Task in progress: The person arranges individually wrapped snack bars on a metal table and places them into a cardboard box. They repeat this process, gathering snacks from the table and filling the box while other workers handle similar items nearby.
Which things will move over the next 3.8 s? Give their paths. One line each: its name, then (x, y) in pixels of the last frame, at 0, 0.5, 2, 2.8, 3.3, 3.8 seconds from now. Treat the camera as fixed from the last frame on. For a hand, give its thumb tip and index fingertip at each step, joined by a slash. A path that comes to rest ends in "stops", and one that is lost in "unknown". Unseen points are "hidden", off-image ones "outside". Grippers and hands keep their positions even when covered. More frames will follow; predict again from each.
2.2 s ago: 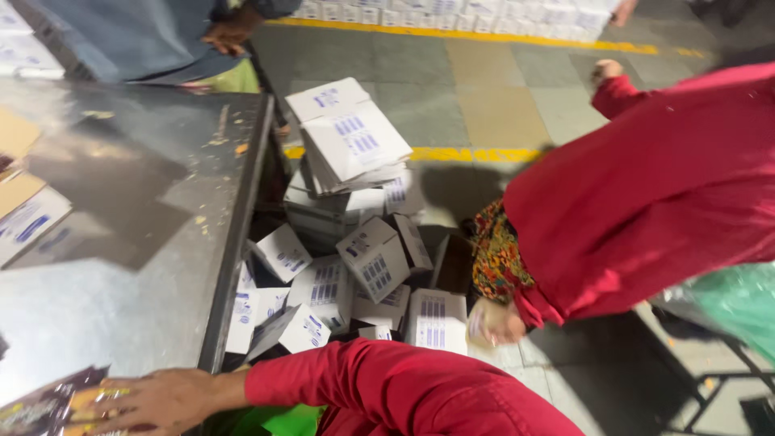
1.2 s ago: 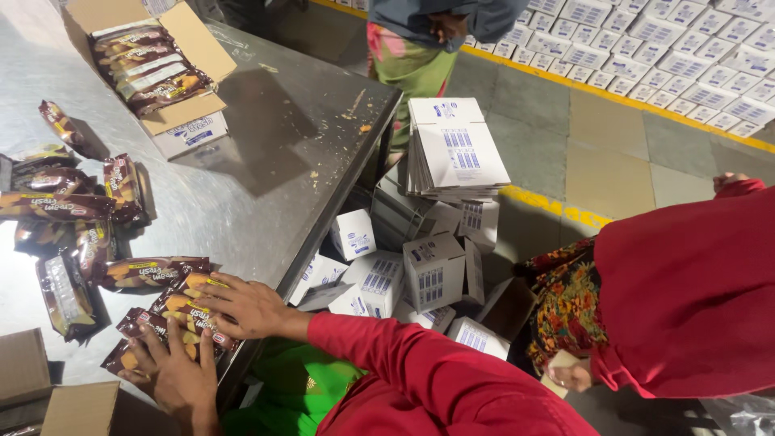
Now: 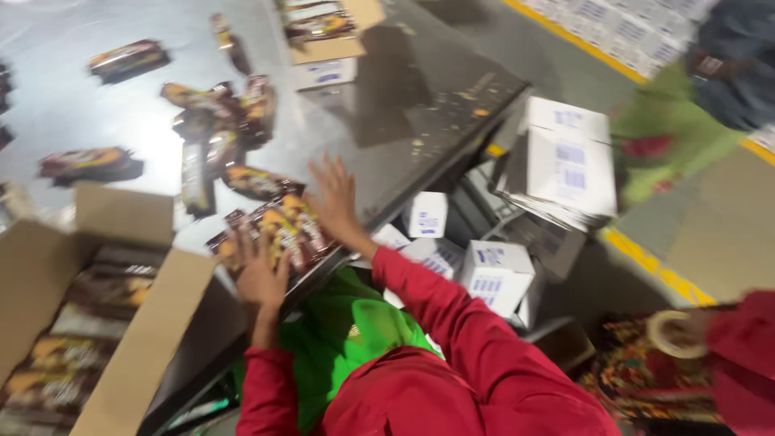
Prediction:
row of brown snack packs: (266, 236) (266, 236) (266, 236) (266, 236) (258, 249) (293, 241)
brown and yellow snack pack: (260, 183) (267, 162) (316, 164) (325, 182) (371, 139) (334, 199)
brown and yellow snack pack: (305, 224) (305, 224) (352, 211) (352, 221) (322, 203) (318, 223)
left hand: (288, 253)/(264, 229) (296, 250)/(268, 225) (346, 188)/(335, 164) (339, 230)/(326, 198) (310, 222)/(285, 210) (306, 244)/(288, 217)
right hand: (304, 195)/(310, 162) (278, 162)/(265, 146) (407, 158)/(402, 153) (368, 195)/(375, 175) (349, 167)/(349, 145) (306, 228)/(303, 202)

